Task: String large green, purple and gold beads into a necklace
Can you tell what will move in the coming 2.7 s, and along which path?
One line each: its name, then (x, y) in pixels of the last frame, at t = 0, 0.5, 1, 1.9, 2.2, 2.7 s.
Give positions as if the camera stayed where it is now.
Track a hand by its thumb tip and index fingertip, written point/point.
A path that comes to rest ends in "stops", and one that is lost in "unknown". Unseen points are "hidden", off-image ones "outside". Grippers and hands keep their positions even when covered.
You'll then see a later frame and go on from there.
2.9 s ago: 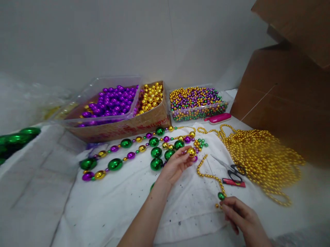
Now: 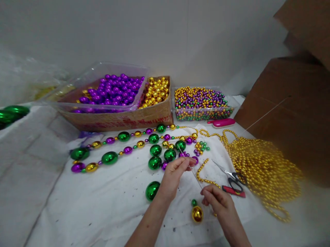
small purple bead: hidden hidden (191, 151) (188, 158) (188, 158) (212, 204)
long beading needle: (195, 175) (209, 165) (211, 178) (200, 185) (201, 186) (206, 186)
left hand: (190, 160)/(197, 162) (200, 154)/(202, 157) (190, 151)/(194, 148) (187, 159)/(188, 157) (189, 161)/(189, 159) (187, 143)/(181, 142)
right hand: (201, 189)/(200, 197) (215, 187)/(210, 186) (220, 203)/(213, 196) (217, 220)/(210, 213) (219, 216)/(211, 212) (215, 210)/(213, 213)

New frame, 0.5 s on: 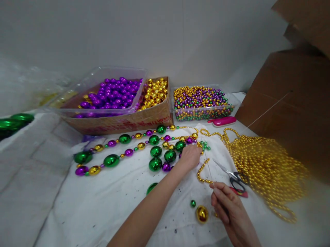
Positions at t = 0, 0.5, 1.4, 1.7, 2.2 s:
small purple bead: hidden (190, 152) (187, 159) (188, 160) (213, 206)
long beading needle: (208, 167) (211, 180) (200, 187) (201, 188) (206, 188)
left hand: (200, 155)/(202, 158) (189, 152)/(193, 149) (186, 161)/(187, 159) (188, 163)/(189, 161) (186, 144)/(180, 144)
right hand: (215, 189)/(210, 187) (221, 205)/(214, 197) (218, 223)/(211, 215) (219, 219)/(211, 215) (216, 212)/(214, 215)

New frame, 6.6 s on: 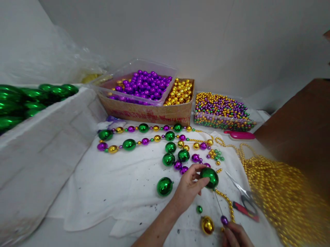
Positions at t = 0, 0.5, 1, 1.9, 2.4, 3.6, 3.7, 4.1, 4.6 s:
small purple bead: hidden hidden (219, 216) (221, 232) (234, 220) hidden hidden hidden hidden
large green bead: (209, 178) (206, 176) (205, 177) (204, 181) (208, 187) (198, 179) (199, 179) (196, 179) (193, 180)
long beading needle: hidden hidden (213, 200) (210, 206) (221, 204) (214, 191) (216, 190) (241, 191) (231, 209)
left hand: (209, 180)/(207, 168) (207, 177)/(202, 169) (206, 172)/(204, 170) (207, 175)/(204, 176) (205, 176)/(208, 176) (191, 169)/(205, 175) (190, 169)/(204, 174) (189, 170)/(202, 174) (187, 171)/(198, 174)

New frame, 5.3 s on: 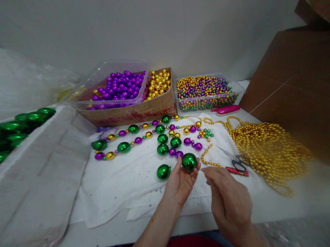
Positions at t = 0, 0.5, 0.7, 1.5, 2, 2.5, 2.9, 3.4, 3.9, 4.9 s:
large green bead: (189, 163) (188, 163) (189, 164) (188, 164) (187, 164) (187, 163) (185, 163) (178, 167) (176, 169) (185, 168)
long beading needle: (201, 170) (198, 171) (200, 171) (201, 170) (201, 169) (199, 169) (196, 169) (185, 182) (186, 180) (192, 178)
left hand: (182, 155)/(193, 157) (181, 156)/(191, 156) (182, 157)/(193, 158) (181, 157)/(192, 157) (180, 157)/(192, 157) (180, 157)/(190, 156) (178, 156)/(188, 157) (169, 159)/(181, 161) (168, 162)/(180, 164) (174, 162)/(184, 162)
right hand: (213, 181)/(202, 176) (211, 184)/(200, 176) (213, 184)/(201, 177) (212, 180)/(201, 175) (210, 179)/(200, 175) (206, 180)/(197, 176) (208, 186)/(196, 180) (196, 199)/(183, 192) (197, 193)/(185, 188) (198, 184)/(189, 180)

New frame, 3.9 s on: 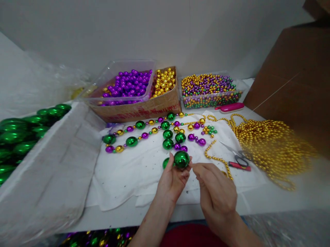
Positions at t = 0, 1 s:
large green bead: (181, 161) (189, 159)

